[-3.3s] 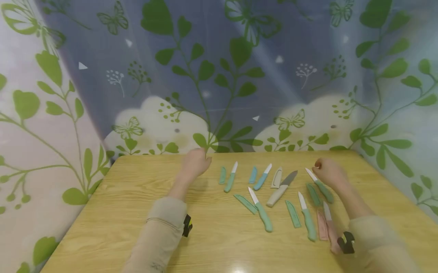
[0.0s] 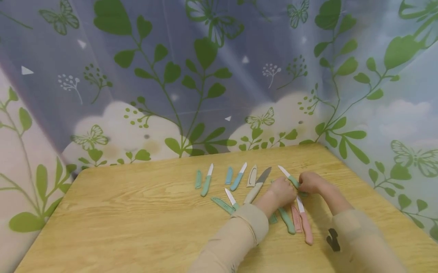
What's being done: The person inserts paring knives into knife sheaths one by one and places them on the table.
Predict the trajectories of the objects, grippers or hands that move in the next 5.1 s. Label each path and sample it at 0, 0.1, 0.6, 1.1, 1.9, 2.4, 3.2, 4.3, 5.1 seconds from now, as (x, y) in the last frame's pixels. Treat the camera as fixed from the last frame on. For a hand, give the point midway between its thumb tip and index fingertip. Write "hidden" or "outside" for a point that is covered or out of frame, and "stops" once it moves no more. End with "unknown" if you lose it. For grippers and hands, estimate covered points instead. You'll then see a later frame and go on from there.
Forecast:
mint green paring knife: (293, 180) (293, 180) (295, 181) (293, 170) (286, 166) (273, 162) (245, 168) (233, 178) (232, 180)
mint green knife sheath: hidden hidden hidden hidden (243, 168) (221, 155) (202, 153) (199, 160) (198, 162)
left hand: (285, 196) (285, 196) (283, 193) (275, 176) (244, 165) (223, 152) (203, 150) (201, 157) (200, 159)
right hand: (297, 186) (298, 187) (303, 189) (299, 179) (288, 177) (272, 172) (251, 174) (240, 182) (238, 183)

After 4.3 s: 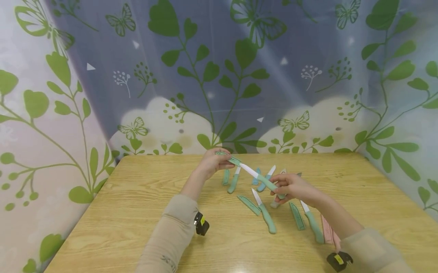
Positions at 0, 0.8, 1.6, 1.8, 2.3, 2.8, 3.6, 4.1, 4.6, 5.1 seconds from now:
mint green knife sheath: (229, 158) (228, 160) (229, 160) (229, 161) (229, 162) (230, 162) (233, 164) (236, 165) (238, 166) (240, 166)
left hand: (231, 155) (230, 157) (232, 158) (232, 159) (233, 160) (234, 160) (237, 162) (239, 162) (241, 164) (243, 164)

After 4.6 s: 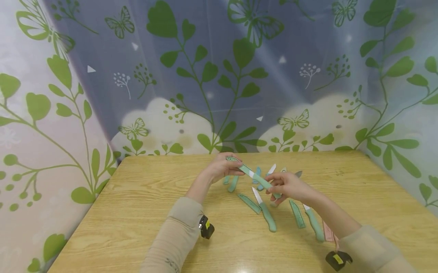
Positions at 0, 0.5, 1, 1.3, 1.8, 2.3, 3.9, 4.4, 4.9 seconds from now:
mint green paring knife: (259, 179) (259, 178) (260, 178) (263, 174) (267, 172) (276, 167) (339, 174) hidden hidden
mint green knife sheath: (238, 165) (240, 165) (242, 166) (244, 164) (248, 162) (256, 162) (325, 166) hidden hidden
left hand: (241, 163) (243, 163) (246, 164) (248, 163) (250, 160) (252, 159) (229, 177) stops
right hand: (264, 182) (264, 181) (265, 180) (268, 178) (272, 178) (283, 171) (339, 181) unknown

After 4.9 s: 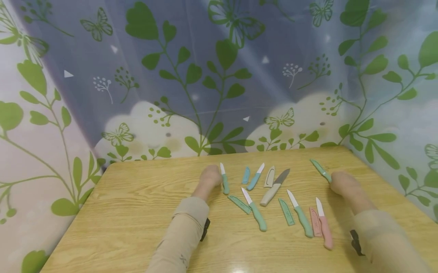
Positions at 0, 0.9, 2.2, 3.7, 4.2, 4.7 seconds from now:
mint green paring knife: (224, 179) (225, 179) (224, 179) (218, 169) (218, 179) (219, 181)
mint green knife sheath: hidden (214, 175) (205, 165) (196, 158) stops
left hand: (218, 177) (212, 178) (206, 167) (200, 159) (198, 156) (198, 155)

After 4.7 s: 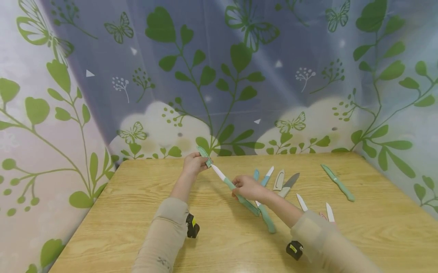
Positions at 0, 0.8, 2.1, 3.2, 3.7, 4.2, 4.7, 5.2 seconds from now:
mint green paring knife: (228, 182) (228, 182) (229, 181) (230, 178) (231, 178) (232, 176) (235, 175) (242, 172)
mint green knife sheath: (205, 157) (209, 158) (216, 157) (219, 155) (220, 156) (223, 156) (226, 155) (228, 155)
left hand: (208, 155) (212, 156) (219, 157) (223, 156) (224, 157) (226, 157) (229, 157) (233, 159)
right hand: (232, 187) (231, 186) (230, 185) (231, 181) (231, 180) (233, 178) (234, 177) (243, 178)

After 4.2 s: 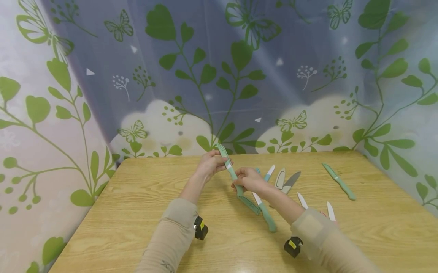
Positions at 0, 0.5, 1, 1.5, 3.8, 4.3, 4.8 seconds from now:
mint green paring knife: (233, 174) (235, 174) (243, 171) (257, 169) hidden hidden (355, 182)
mint green knife sheath: (224, 155) (226, 154) (229, 153) (237, 157) hidden hidden (345, 171)
left hand: (227, 156) (229, 155) (234, 158) (240, 160) (245, 199) stops
right hand: (233, 177) (235, 175) (244, 176) (264, 174) unknown

